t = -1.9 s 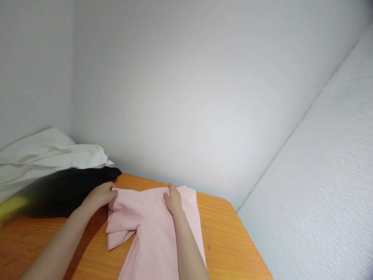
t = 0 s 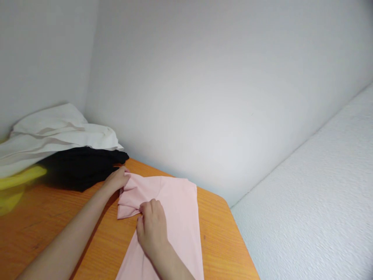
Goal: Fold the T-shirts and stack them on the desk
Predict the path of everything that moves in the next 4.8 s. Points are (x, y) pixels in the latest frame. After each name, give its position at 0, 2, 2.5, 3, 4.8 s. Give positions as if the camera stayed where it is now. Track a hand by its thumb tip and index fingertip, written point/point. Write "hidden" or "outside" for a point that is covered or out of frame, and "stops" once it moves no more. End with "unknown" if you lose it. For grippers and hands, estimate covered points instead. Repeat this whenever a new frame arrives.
pink T-shirt: (170, 229) hidden hidden (154, 263) (174, 235)

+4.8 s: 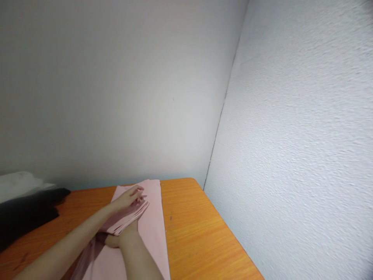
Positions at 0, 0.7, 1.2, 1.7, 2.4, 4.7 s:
pink T-shirt: (137, 237) (129, 247) (133, 255) outside outside outside
left hand: (138, 192)/(139, 193) (127, 204)/(127, 198) (128, 207)/(127, 198) (112, 212)/(117, 205) (69, 278)/(74, 269) unknown
right hand: (98, 234)/(102, 215) (97, 230)/(103, 216) outside/(91, 253) outside outside/(142, 250) outside

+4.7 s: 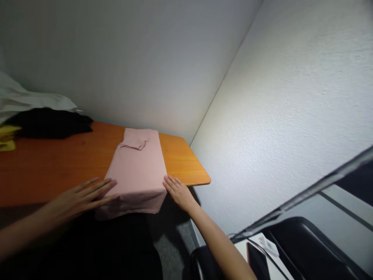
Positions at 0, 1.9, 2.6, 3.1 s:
right hand: (171, 195)/(164, 182) (172, 148)/(168, 148) (159, 153)/(163, 149) (138, 160)/(149, 152)

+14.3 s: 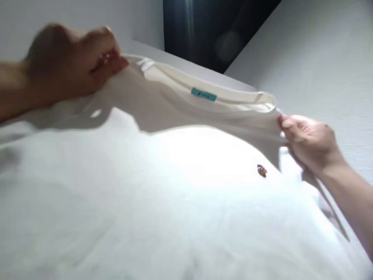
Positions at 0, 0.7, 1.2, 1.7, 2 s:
white T-shirt: (175, 198) outside (141, 279) outside outside
left hand: (122, 80)/(112, 68) (139, 244)/(137, 233) (136, 248)/(135, 234) (125, 258)/(127, 243) outside/(109, 259)
right hand: (279, 122)/(278, 138) (165, 241)/(172, 231) unknown

